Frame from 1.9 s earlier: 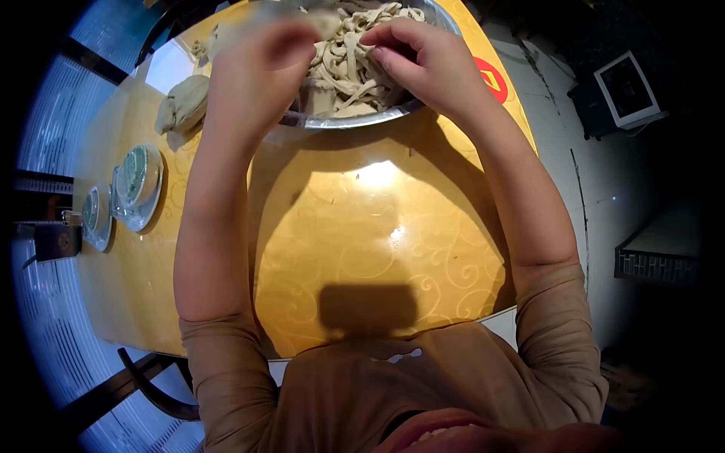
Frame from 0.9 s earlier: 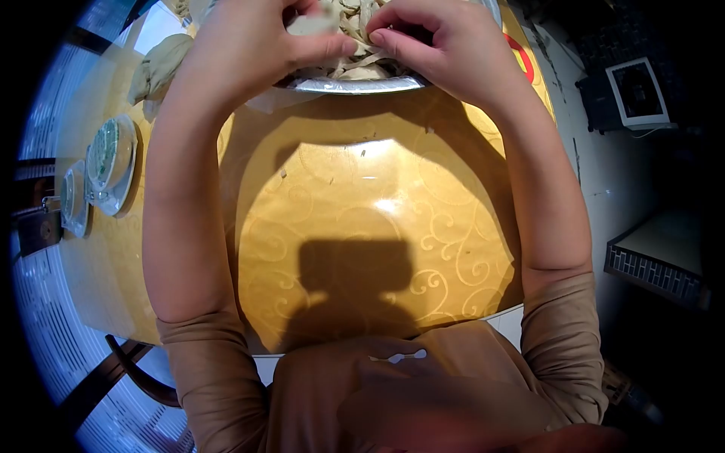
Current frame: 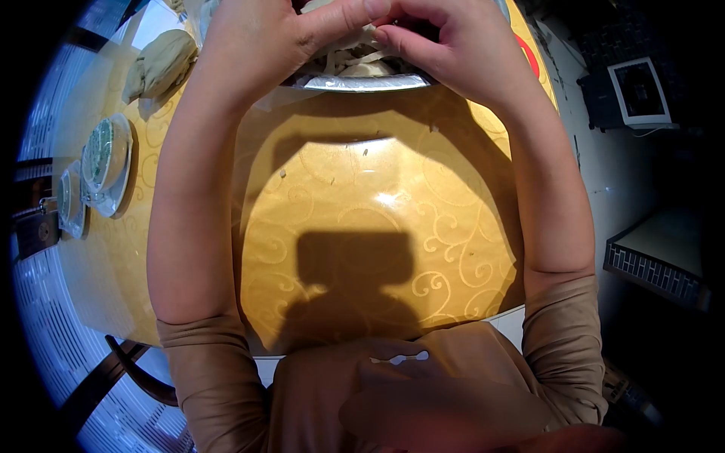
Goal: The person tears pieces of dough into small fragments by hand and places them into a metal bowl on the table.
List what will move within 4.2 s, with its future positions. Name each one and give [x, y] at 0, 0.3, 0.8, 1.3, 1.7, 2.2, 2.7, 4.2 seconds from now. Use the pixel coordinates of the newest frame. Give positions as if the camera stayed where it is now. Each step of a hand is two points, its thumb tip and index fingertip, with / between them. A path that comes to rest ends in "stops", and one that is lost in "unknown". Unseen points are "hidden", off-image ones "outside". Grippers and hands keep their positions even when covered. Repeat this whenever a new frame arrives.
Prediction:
pale dough piece: [343, 34] [340, 30] [349, 24] [347, 19] [346, 7] outside outside outside
left hand: [375, 8]/[324, 14] [375, 6]/[327, 14] outside/[326, 8] outside outside [388, 18]/outside outside [371, 1]/outside
right hand: [385, 30]/[396, 28] [385, 30]/[394, 27] [386, 36]/[389, 26] [377, 32]/[382, 15] [380, 32]/[374, 4] outside outside [424, 1]/outside

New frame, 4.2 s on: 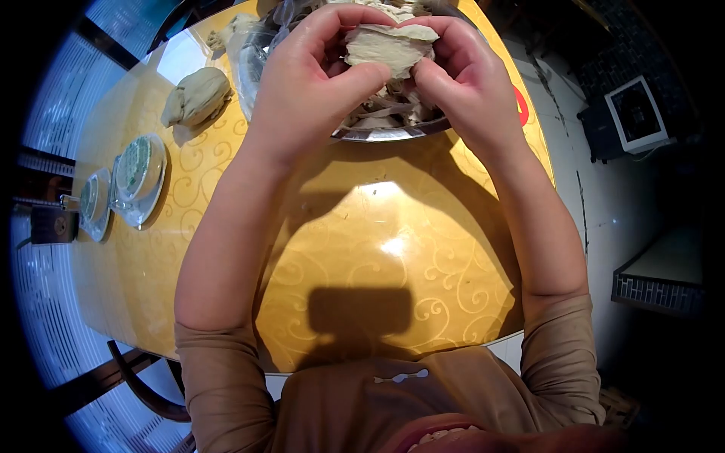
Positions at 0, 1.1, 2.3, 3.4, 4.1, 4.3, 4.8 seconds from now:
pale dough piece: [389, 48] [370, 36] [344, 69] [370, 65] [372, 71] [370, 70] [374, 64]
left hand: [380, 70]/[381, 24] [392, 59]/[368, 16] [365, 44]/[363, 43] [386, 69]/[375, 67] [381, 74]/[377, 66] [378, 73]/[377, 65] [387, 70]/[375, 61]
right hand: [421, 66]/[406, 34] [416, 50]/[402, 18] [425, 41]/[412, 37] [401, 66]/[398, 58] [405, 74]/[405, 70] [407, 72]/[407, 68] [408, 58]/[408, 51]

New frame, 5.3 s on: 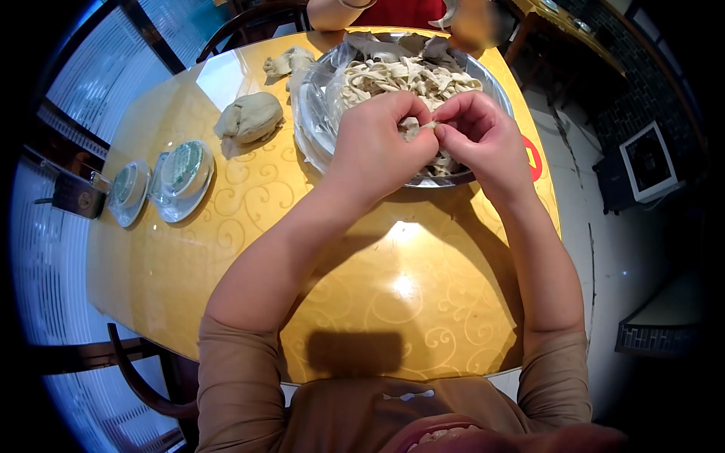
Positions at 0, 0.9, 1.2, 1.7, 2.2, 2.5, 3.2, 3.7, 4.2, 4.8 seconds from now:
pale dough piece: [417, 128] [420, 123] [413, 117] [403, 94] [423, 99] [438, 88] [448, 90] [431, 93] [434, 97] [440, 112]
left hand: [431, 133]/[421, 125] [425, 134]/[420, 126] [421, 130]/[421, 127] [400, 70]/[399, 88] [431, 122]/[418, 66] [431, 109]/[416, 76] [443, 121]/[437, 76] [407, 85]/[418, 69] [435, 124]/[434, 79] [434, 127]/[441, 95]
right hand: [440, 128]/[443, 119] [449, 129]/[447, 120] [453, 123]/[450, 113] [426, 131]/[429, 112] [436, 128]/[431, 92] [456, 116]/[451, 84] [460, 113]/[460, 89] [453, 109]/[452, 92] [447, 118]/[448, 98] [446, 123]/[449, 102]

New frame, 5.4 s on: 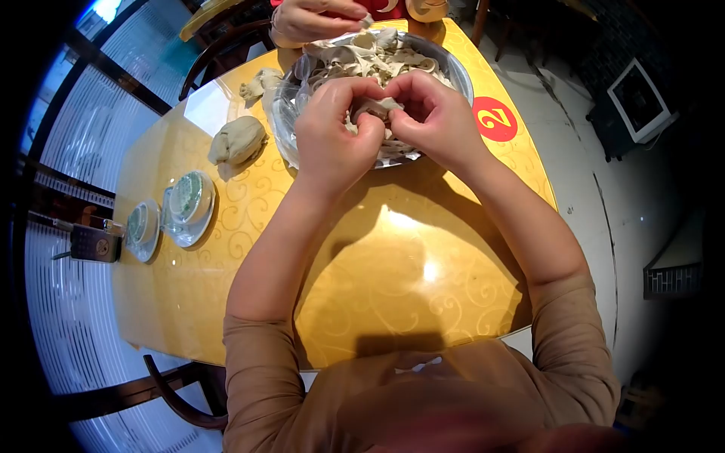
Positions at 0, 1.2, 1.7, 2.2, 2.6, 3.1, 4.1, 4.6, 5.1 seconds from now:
left hand: [367, 112]/[372, 93] [386, 105]/[380, 81] [372, 106]/[377, 87] [377, 102]/[369, 89] [339, 90]/[332, 73] [370, 105]/[365, 76] [380, 113]/[374, 86] [380, 112]/[381, 94] [366, 105]/[368, 83]
right hand: [392, 114]/[386, 96] [392, 100]/[390, 87] [389, 110]/[391, 97] [389, 100]/[387, 89] [406, 76]/[400, 69] [385, 104]/[379, 74] [387, 113]/[388, 113] [392, 112]/[392, 113] [395, 110]/[406, 110]

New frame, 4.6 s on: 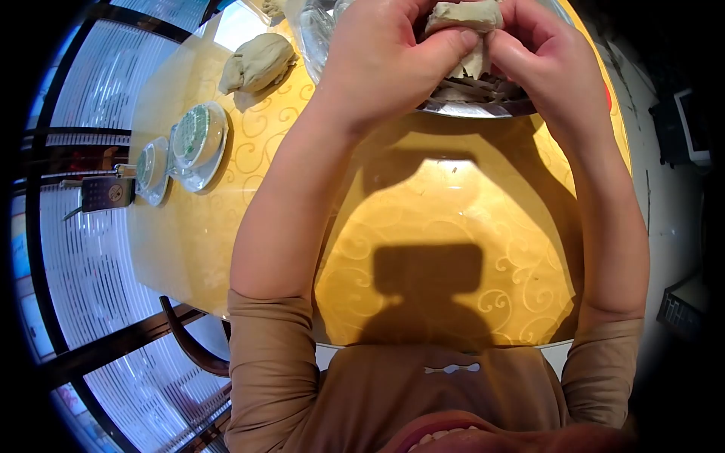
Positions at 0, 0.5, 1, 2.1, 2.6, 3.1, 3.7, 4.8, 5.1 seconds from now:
pale dough piece: [464, 25] [454, 14] outside [464, 34] outside [462, 10] [473, 10] [474, 13] [476, 25]
left hand: [469, 35]/[473, 10] [446, 21]/outside outside [453, 6]/[465, 5] outside outside [471, 30]/outside [469, 25]/[469, 2] [460, 33]/[481, 6]
right hand: [486, 39]/[485, 41] [494, 37]/[507, 43] [506, 26]/[500, 19] [505, 34]/[496, 27] [483, 18]/[467, 2] [482, 19]/[470, 10] [492, 22]/[475, 16] [496, 28]/[479, 26] [486, 37]/[479, 27]

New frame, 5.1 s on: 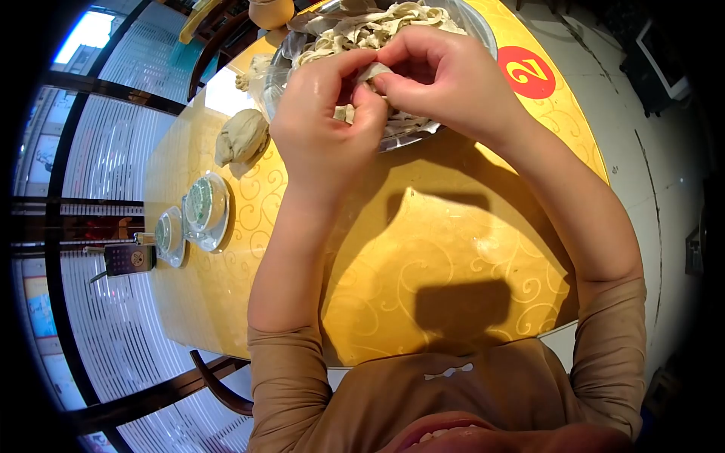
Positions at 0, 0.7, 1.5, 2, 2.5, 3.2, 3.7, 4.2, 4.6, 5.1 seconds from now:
pale dough piece: [373, 74] [370, 74] [360, 58] [357, 66] [348, 70] [342, 69] [357, 73] [371, 73] [332, 60] [322, 50]
left hand: [364, 85]/[368, 58] [366, 86]/[360, 60] [341, 70]/[337, 34] [361, 81]/[351, 46] [324, 81]/[333, 65] [336, 62]/[321, 35] [372, 70]/[359, 49] [382, 79]/[370, 71] [344, 62]/[329, 52] [315, 54]/[307, 28]
right hand: [379, 82]/[380, 72] [386, 81]/[381, 68] [395, 66]/[376, 55] [378, 70]/[371, 58] [377, 69]/[374, 60] [402, 32]/[392, 30] [378, 70]/[374, 66] [390, 69]/[391, 62] [402, 52]/[402, 49] [395, 46]/[391, 25]

